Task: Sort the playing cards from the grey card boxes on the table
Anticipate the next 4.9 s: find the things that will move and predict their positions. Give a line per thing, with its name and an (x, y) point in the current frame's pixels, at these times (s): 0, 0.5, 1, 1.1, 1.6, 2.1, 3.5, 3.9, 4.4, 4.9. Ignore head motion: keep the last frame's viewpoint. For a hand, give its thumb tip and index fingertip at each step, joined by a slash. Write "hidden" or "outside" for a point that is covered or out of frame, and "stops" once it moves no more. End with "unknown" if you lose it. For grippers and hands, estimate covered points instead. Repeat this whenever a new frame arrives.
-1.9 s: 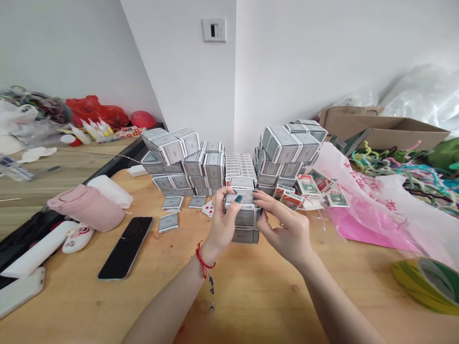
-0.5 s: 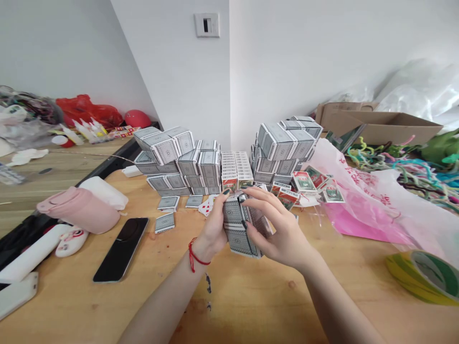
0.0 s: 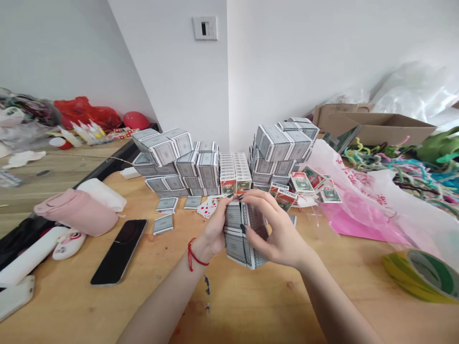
L-shaped block of grey playing-card boxes: (245, 232) (239, 225) (234, 216) (234, 216) (232, 213) (231, 211) (248, 241) (247, 236) (231, 214) (234, 204)
left hand: (234, 197)/(245, 199) (229, 196)/(235, 196) (226, 195)/(225, 194) (227, 195)/(224, 194) (225, 195)/(222, 192) (227, 196)/(223, 192) (240, 202)/(249, 204) (237, 200)/(247, 203) (218, 190)/(227, 187) (221, 196)/(221, 191)
right hand: (252, 228)/(242, 204) (254, 217)/(246, 201) (254, 215)/(240, 205) (254, 216)/(240, 205) (250, 216)/(241, 204) (252, 213)/(243, 203) (252, 212)/(251, 213) (251, 209)/(247, 210) (242, 218)/(234, 196) (249, 216)/(241, 204)

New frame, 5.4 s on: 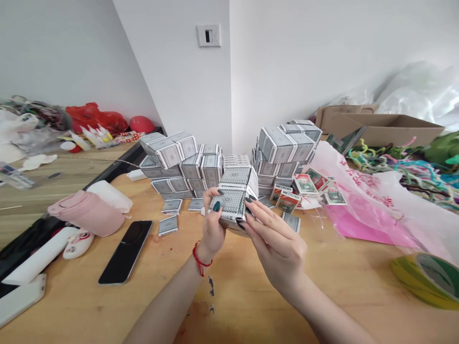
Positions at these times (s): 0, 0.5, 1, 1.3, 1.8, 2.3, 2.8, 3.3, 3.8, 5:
L-shaped block of grey playing-card boxes: (236, 196) (231, 193) (227, 191) (228, 192) (231, 198) (235, 202) (224, 194) (238, 191) (242, 206) (252, 214)
right hand: (251, 227)/(240, 218) (258, 227)/(243, 217) (264, 226)/(247, 223) (268, 228)/(247, 224) (250, 226)/(246, 200) (244, 226)/(238, 206) (258, 206)/(244, 198) (247, 216)/(263, 186) (244, 226)/(253, 195) (259, 219)/(261, 194)

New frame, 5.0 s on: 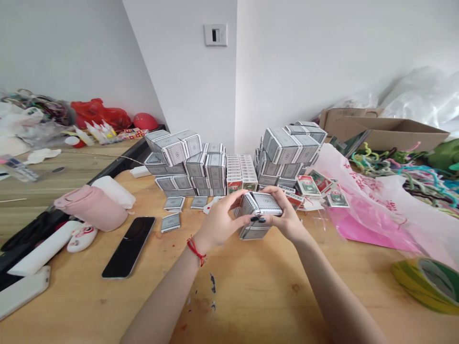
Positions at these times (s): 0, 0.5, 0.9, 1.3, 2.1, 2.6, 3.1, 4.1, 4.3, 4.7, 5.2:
left hand: (253, 220)/(250, 194) (240, 204)/(241, 204) (240, 206)/(243, 206) (240, 203)/(242, 201) (248, 226)/(243, 208) (249, 226)/(246, 209) (254, 221)/(253, 198) (260, 224)/(263, 205) (261, 225)/(263, 205) (264, 226)/(256, 199) (239, 215)/(223, 199)
right hand: (262, 218)/(264, 194) (253, 219)/(252, 199) (257, 211)/(255, 202) (259, 211)/(255, 202) (260, 212)/(255, 203) (262, 211)/(256, 202) (267, 210)/(262, 201) (267, 209)/(260, 205) (267, 210)/(259, 206) (273, 209)/(268, 200) (276, 213)/(271, 202)

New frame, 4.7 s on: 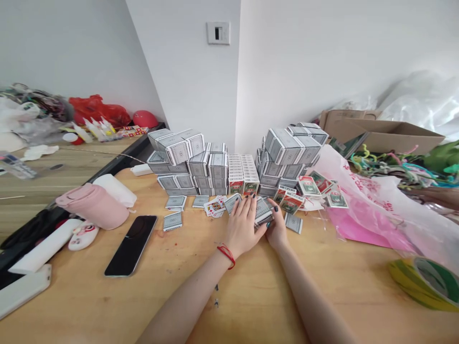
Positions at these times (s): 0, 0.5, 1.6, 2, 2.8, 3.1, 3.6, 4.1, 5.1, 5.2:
L-shaped block of grey playing-card boxes: (257, 210) (254, 207) (243, 201) (244, 202) (243, 203) (243, 204) (247, 209) (244, 209) (261, 209) (262, 210)
left hand: (266, 225)/(258, 199) (242, 214)/(225, 198) (241, 210)/(227, 196) (244, 213)/(227, 196) (235, 211)/(227, 197) (236, 212)/(228, 197) (238, 220)/(234, 203) (237, 215)/(236, 204) (250, 219)/(248, 206) (250, 218)/(248, 206)
right hand: (274, 209)/(270, 199) (278, 212)/(273, 202) (255, 216)/(261, 201) (254, 218)/(260, 204) (260, 220)/(262, 204) (260, 220)/(261, 202) (263, 217)/(262, 206) (256, 224)/(252, 213) (260, 216)/(257, 210) (260, 215)/(257, 208)

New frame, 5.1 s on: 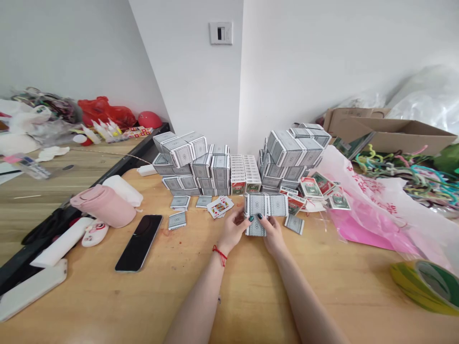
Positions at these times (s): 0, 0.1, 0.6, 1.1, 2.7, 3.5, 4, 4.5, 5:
L-shaped block of grey playing-card boxes: (263, 210) (263, 210) (261, 203) (254, 201) (242, 207) (242, 209) (242, 203) (253, 203) (260, 220)
left hand: (251, 219)/(249, 207) (251, 218)/(249, 207) (251, 220)/(244, 202) (243, 214)/(238, 201) (235, 210)/(228, 200) (239, 212)/(229, 202) (239, 210)/(232, 199) (238, 219)/(236, 201) (239, 215)/(244, 214)
right hand: (261, 216)/(258, 211) (261, 216)/(259, 209) (258, 217)/(253, 212) (275, 210)/(266, 207) (260, 219)/(255, 208) (252, 228)/(250, 213) (252, 227)/(251, 213) (268, 219)/(270, 201) (269, 216)/(272, 203)

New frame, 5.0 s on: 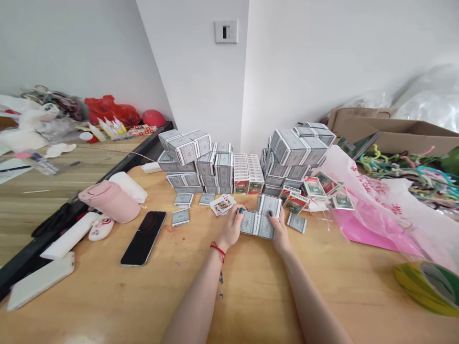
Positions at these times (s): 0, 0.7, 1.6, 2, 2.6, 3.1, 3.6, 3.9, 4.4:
L-shaped block of grey playing-card boxes: (263, 219) (260, 231) (252, 233) (250, 232) (252, 232) (250, 229) (250, 228) (247, 228) (247, 217)
left hand: (242, 213)/(247, 212) (240, 217)/(246, 215) (240, 225)/(236, 212) (230, 219)/(228, 215) (233, 240)/(239, 232) (240, 253)/(242, 236) (240, 251)/(243, 236) (247, 258)/(242, 228) (244, 239)/(244, 219)
right hand: (272, 215)/(275, 202) (275, 219)/(275, 205) (262, 222)/(259, 215) (264, 221)/(261, 214) (252, 261)/(245, 246) (251, 256)/(241, 249) (250, 253)/(243, 241) (248, 246)/(251, 220) (246, 233)/(245, 220)

